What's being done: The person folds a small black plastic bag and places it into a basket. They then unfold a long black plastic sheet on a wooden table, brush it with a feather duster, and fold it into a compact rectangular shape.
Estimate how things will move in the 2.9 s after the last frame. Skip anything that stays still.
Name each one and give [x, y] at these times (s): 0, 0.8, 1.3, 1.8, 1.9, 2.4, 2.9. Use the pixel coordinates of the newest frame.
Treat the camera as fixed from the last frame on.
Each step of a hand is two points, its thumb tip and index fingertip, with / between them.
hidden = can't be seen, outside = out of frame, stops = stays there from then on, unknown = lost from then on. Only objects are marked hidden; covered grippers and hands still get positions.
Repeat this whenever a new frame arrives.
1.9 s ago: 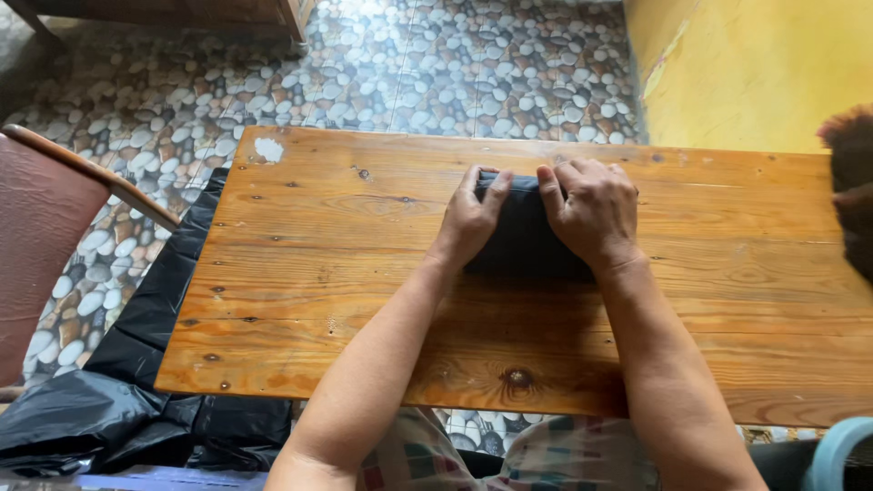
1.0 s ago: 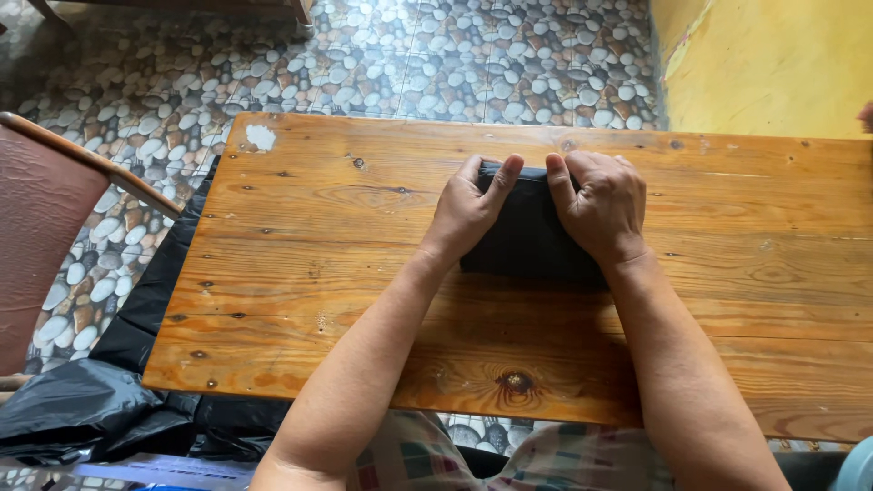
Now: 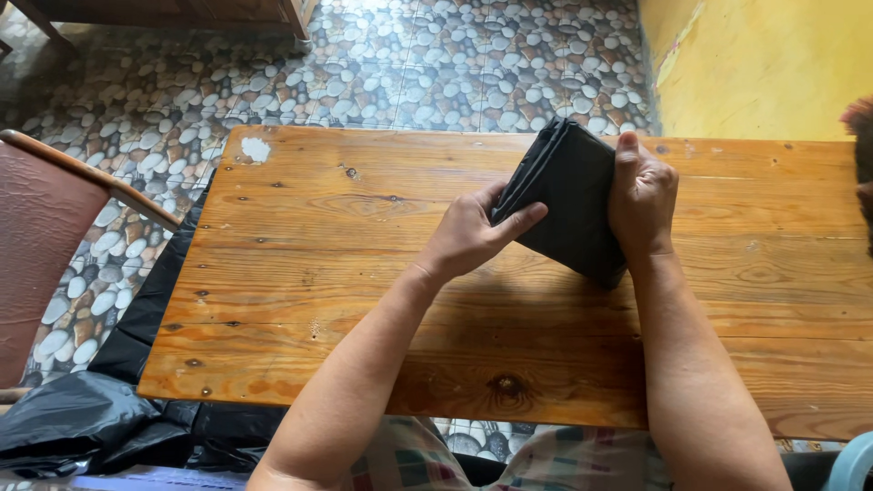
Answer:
folded black plastic sheet: [567, 202] [541, 231] [534, 235] [530, 233] [529, 233] [527, 242] [522, 230]
left hand: [557, 208]/[532, 212] [518, 176]/[512, 180] [502, 171]/[504, 190] [491, 172]/[489, 199] [492, 171]/[485, 202] [529, 206]/[502, 170] [499, 178]/[463, 161]
right hand: [630, 136]/[618, 178] [563, 164]/[581, 196] [541, 173]/[547, 153] [510, 205]/[515, 171] [508, 205]/[513, 172] [506, 202]/[508, 175] [511, 202]/[515, 162]

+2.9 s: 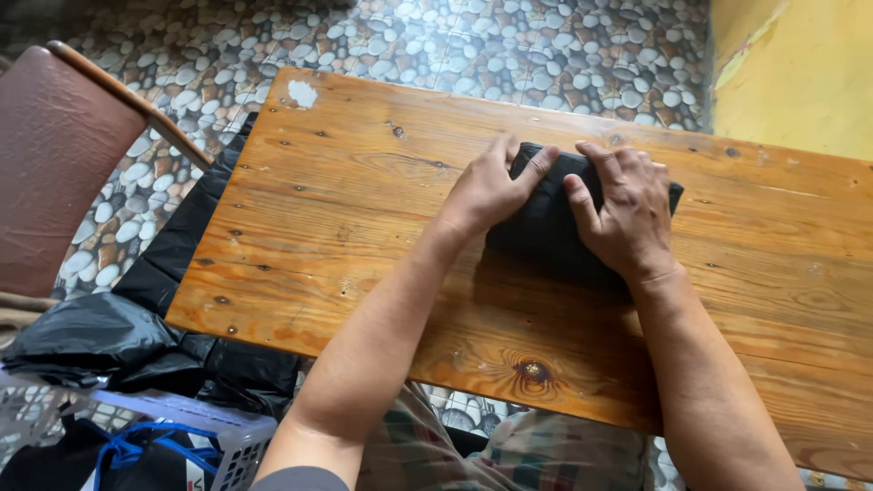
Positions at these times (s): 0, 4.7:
black VISION pouch with blue zipper: [142, 461] outside
left hand: [557, 156]/[516, 135] outside

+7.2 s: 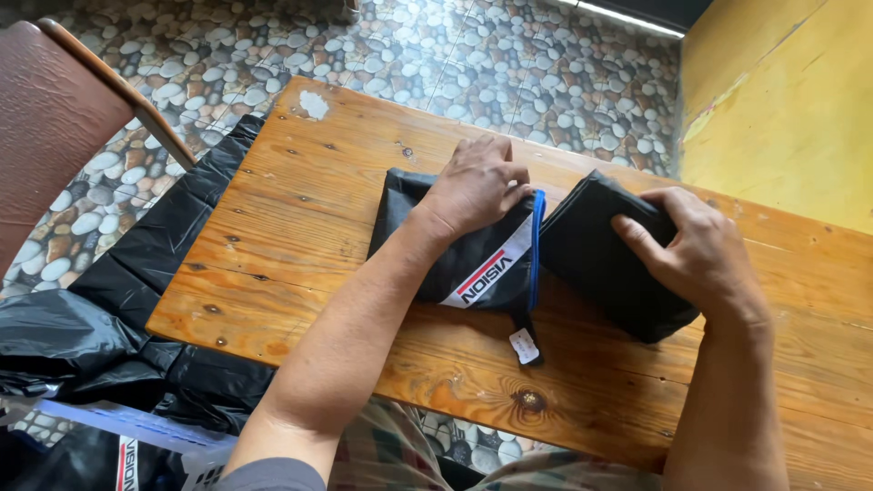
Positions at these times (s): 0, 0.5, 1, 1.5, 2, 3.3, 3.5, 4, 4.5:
folded black plastic sheet: [621, 256] [609, 270] [616, 249] [601, 244] [607, 245] [580, 225] [571, 236] hidden hidden
black VISION pouch with blue zipper: [457, 245] [436, 251] [443, 202] [487, 137] [490, 118] [668, 93] [646, 133] [604, 190] [597, 196]
left hand: [533, 190]/[525, 182] [525, 221]/[511, 199] [542, 179]/[537, 173] [579, 160]/[577, 152] [593, 173]/[593, 164] [583, 198]/[561, 150] [565, 221]/[559, 165] [553, 242]/[559, 188] [555, 246]/[552, 207]
right hand: [621, 222]/[637, 202] [606, 226]/[621, 222] [626, 223]/[634, 181] [606, 235]/[622, 200] [592, 229]/[610, 186] [626, 213]/[660, 155] [614, 243]/[626, 194] [601, 258]/[608, 216] [588, 260]/[597, 224]

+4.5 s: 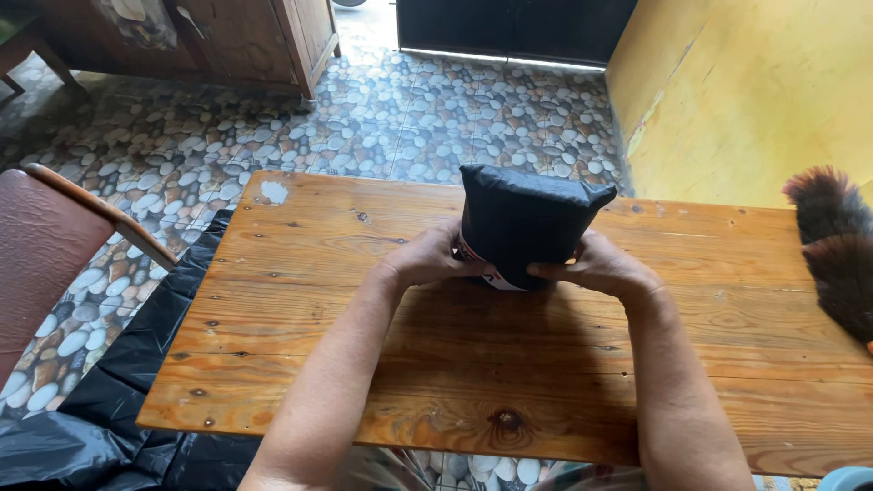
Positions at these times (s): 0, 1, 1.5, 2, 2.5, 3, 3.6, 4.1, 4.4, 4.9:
black VISION pouch with blue zipper: [525, 225] [488, 171] [499, 162] [524, 235] [520, 261] [507, 270] [512, 277] [511, 280] stops
left hand: [497, 275]/[489, 242] [490, 217]/[488, 215] [511, 214]/[517, 212] [524, 248]/[500, 167] [519, 231]/[508, 193] [507, 228]/[509, 209] [510, 242]/[510, 220] [513, 255]/[506, 238] [514, 254]/[506, 242] [514, 244]/[519, 227]
right hand: [533, 282]/[535, 249] [533, 234]/[545, 196] [554, 201]/[564, 189] [548, 235]/[562, 213] [546, 235]/[557, 214] [533, 235]/[543, 213] [530, 250]/[540, 239] [525, 256]/[543, 246] [530, 253]/[538, 214] [536, 242]/[541, 237]

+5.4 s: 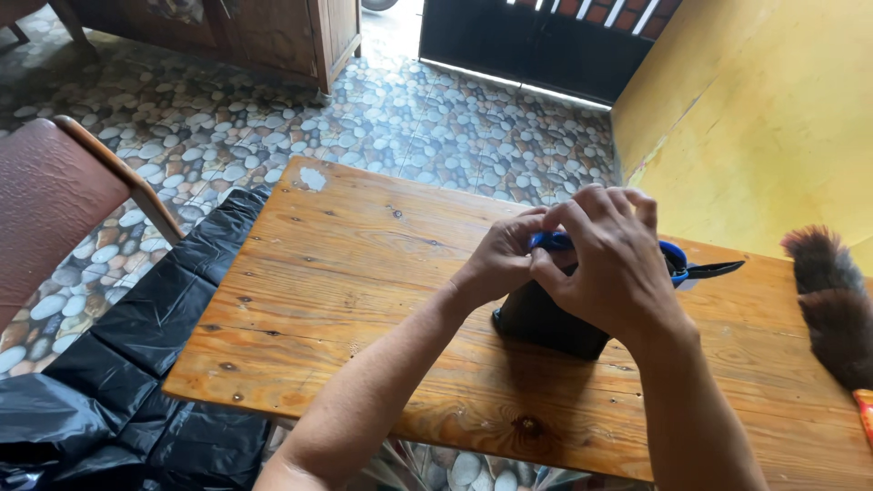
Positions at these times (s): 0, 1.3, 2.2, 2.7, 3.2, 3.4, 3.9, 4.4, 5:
black VISION pouch with blue zipper: [562, 303] [566, 303] [557, 271] [572, 286] [575, 282] [577, 281] [578, 279] [579, 280] [594, 279]
left hand: [574, 254]/[575, 246] [571, 259]/[571, 227] [550, 219]/[554, 201] [608, 267]/[622, 226] [617, 266]/[627, 237] [625, 248]/[622, 235] [607, 237]/[607, 239] [620, 243]/[641, 246] [628, 254]/[618, 190]
right hand: [538, 252]/[547, 225] [567, 239]/[560, 222] [652, 256]/[677, 226] [627, 274]/[639, 245] [626, 272]/[633, 255] [620, 271]/[633, 253] [619, 269]/[632, 255] [621, 277]/[663, 237] [634, 269]/[643, 247]

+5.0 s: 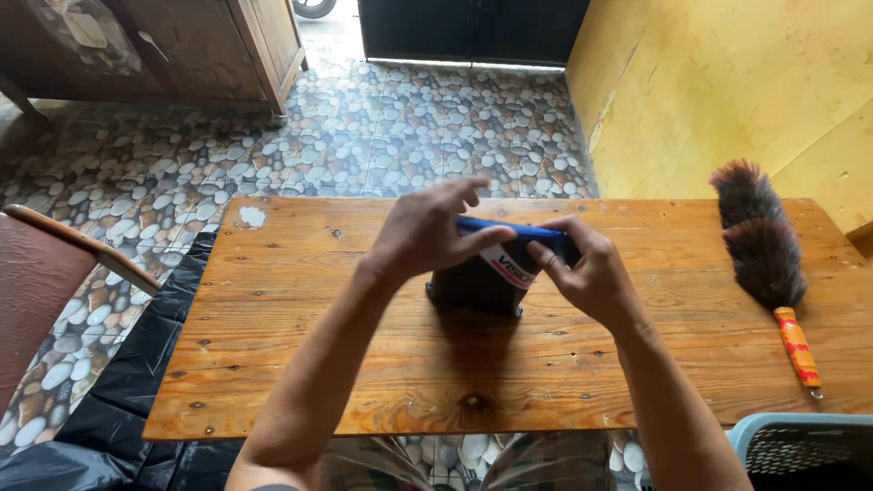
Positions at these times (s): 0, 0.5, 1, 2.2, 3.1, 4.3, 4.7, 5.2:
black VISION pouch with blue zipper: [491, 267] [503, 290] [533, 294] outside outside hidden hidden hidden
left hand: [510, 242]/[495, 185] [501, 252]/[479, 204] [506, 301]/[492, 278] outside outside [208, 390]/[177, 364] [247, 355]/[226, 336] [195, 337]/[198, 323]
right hand: [525, 251]/[531, 229] [535, 281]/[543, 251] [556, 298]/[562, 287] outside outside [548, 330]/[556, 320] [301, 349]/[290, 311] [295, 317]/[287, 298]

